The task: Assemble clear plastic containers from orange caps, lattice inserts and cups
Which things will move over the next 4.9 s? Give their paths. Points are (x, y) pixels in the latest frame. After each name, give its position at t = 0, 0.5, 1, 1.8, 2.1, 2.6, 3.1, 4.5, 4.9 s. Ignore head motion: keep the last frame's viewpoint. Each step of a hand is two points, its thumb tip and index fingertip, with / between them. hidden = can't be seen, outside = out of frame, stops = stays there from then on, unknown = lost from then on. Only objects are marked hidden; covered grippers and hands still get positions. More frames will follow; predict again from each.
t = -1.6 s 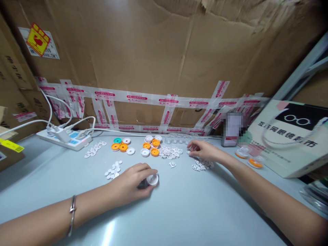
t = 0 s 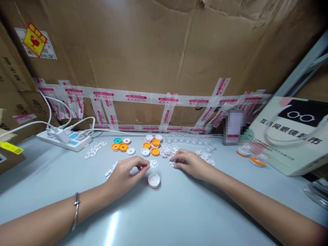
white lattice stem insert: (153, 163) (155, 174) (157, 173) (158, 178) (158, 177) (158, 179) (159, 179) (155, 169) (155, 168)
white lattice basket flap: (172, 163) (158, 174) (160, 173) (162, 177) (162, 176) (162, 179) (162, 178) (157, 169) (156, 168)
left hand: (147, 167)/(150, 167) (149, 173)/(153, 173) (150, 176)/(153, 176) (152, 179)/(156, 184) (152, 179)/(155, 181) (152, 182)/(156, 186) (152, 181)/(158, 185) (150, 171)/(150, 172) (149, 168)/(150, 171)
right hand: (174, 166)/(170, 163) (159, 179)/(156, 171) (158, 180)/(158, 173) (158, 189)/(159, 176) (158, 183)/(157, 174) (156, 192)/(162, 178) (158, 185)/(160, 176) (172, 157)/(171, 155) (173, 155)/(173, 155)

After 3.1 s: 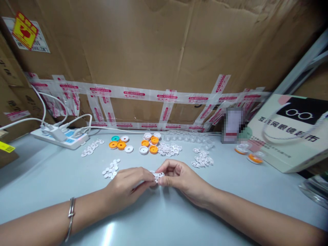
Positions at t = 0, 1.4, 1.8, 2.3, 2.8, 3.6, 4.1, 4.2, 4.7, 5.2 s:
orange cap with white collar: (153, 183) (153, 183) (153, 183) (153, 183) (153, 183) (153, 183) (153, 183) (153, 183) (152, 178) (151, 177)
white lattice stem insert: (157, 177) (154, 167) (153, 166) (154, 167) (154, 170) (153, 172) (153, 173) (153, 173) (159, 164) (153, 175)
white lattice basket flap: (160, 176) (155, 167) (154, 166) (155, 167) (155, 170) (154, 172) (154, 173) (154, 173) (161, 164) hidden
white lattice basket flap: hidden (169, 154) (172, 152) (162, 160) (158, 169) (153, 170) (153, 172) (153, 172) (161, 163) hidden
left hand: (150, 180)/(156, 184) (148, 169)/(149, 170) (147, 166)/(148, 169) (147, 168)/(148, 170) (148, 171)/(150, 175) (148, 171)/(149, 176) (148, 172)/(149, 178) (148, 172)/(150, 179) (152, 180)/(151, 167) (153, 182)/(153, 174)
right hand: (157, 183)/(159, 174) (170, 154)/(170, 153) (172, 153)/(172, 153) (163, 161)/(165, 158) (158, 174)/(160, 169) (157, 181)/(154, 175) (162, 182)/(150, 177) (162, 183)/(150, 177) (163, 168)/(155, 160) (154, 176)/(152, 176)

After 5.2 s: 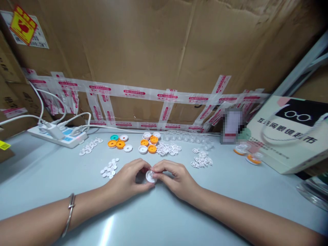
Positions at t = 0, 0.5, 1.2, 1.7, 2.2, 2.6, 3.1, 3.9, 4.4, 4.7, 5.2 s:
orange cap with white collar: (151, 176) (150, 177) (150, 173) (150, 165) (158, 175) (158, 179) (158, 180) (158, 180) (157, 179) stops
white lattice stem insert: (153, 174) (152, 175) (150, 170) (150, 159) (159, 167) (160, 172) (160, 172) (160, 171) (159, 171) stops
white lattice basket flap: hidden hidden (151, 169) (150, 158) (160, 166) (161, 171) (160, 170) (160, 170) (159, 170) (156, 170) hidden
white lattice basket flap: hidden hidden (151, 169) (150, 157) (160, 165) (161, 169) (160, 169) (160, 168) (159, 169) (156, 170) hidden
clear plastic cup: hidden hidden hidden (208, 141) (176, 145) (164, 165) (162, 168) (161, 168) (160, 170) stops
left hand: (152, 182)/(153, 174) (152, 183)/(153, 175) (152, 179)/(152, 171) (152, 170)/(151, 162) (161, 180)/(156, 169) (163, 185)/(158, 174) (161, 185)/(158, 175) (162, 184)/(159, 173) (161, 183)/(157, 174) (161, 186)/(154, 173) (161, 182)/(155, 174)
right hand: (153, 175)/(151, 176) (151, 177)/(150, 179) (176, 146)/(173, 144) (206, 145)/(204, 142) (185, 143)/(182, 133) (166, 169)/(162, 163) (163, 173)/(158, 169) (163, 173)/(159, 170) (160, 172)/(160, 169) (157, 171)/(157, 166) (154, 170)/(161, 166)

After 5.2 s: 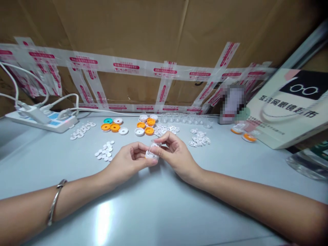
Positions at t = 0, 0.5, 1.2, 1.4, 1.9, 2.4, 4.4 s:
orange cap with white collar: (152, 157) (152, 159) (151, 157) (151, 158) (151, 158) (151, 157) (236, 128)
left hand: (158, 160)/(152, 154) (159, 162)/(152, 156) (158, 157)/(152, 154) (158, 160)/(151, 154) (159, 161)/(151, 156) (157, 162)/(147, 152) (156, 161)/(157, 159)
right hand: (151, 148)/(158, 145) (152, 150)/(161, 145) (158, 146)/(159, 128) (155, 151)/(162, 133) (153, 150)/(158, 135) (162, 133)/(156, 136) (216, 107)/(222, 107)

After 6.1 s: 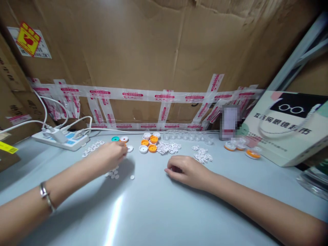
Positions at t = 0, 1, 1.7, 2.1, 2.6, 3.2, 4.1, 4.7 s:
white round cap: (130, 148) (130, 148) (130, 148) (150, 166) (150, 172) stops
left hand: (123, 154)/(123, 161) (129, 176)/(132, 181) (128, 149)/(129, 154) (141, 165)/(147, 171) (144, 171)/(146, 176) (109, 150)/(110, 155) (88, 163)/(89, 166) (91, 160)/(95, 165)

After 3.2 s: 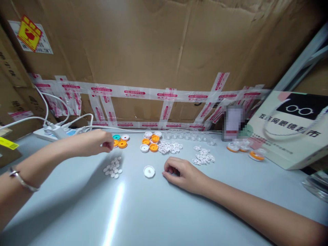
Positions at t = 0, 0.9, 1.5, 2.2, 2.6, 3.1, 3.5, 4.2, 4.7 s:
white round cap: (149, 172) (149, 172) (149, 172) (150, 166) (151, 165) stops
left hand: (109, 148)/(110, 154) (87, 161)/(89, 164) (91, 158)/(94, 163) (146, 164)/(148, 167) (146, 162)/(149, 165) (148, 164)/(151, 165) (147, 163)/(151, 164) (148, 163)/(154, 164) (148, 164)/(154, 165)
right hand: (165, 174)/(168, 176) (166, 174)/(168, 176) (166, 173)/(168, 176) (152, 171)/(149, 163) (154, 169)/(152, 162) stops

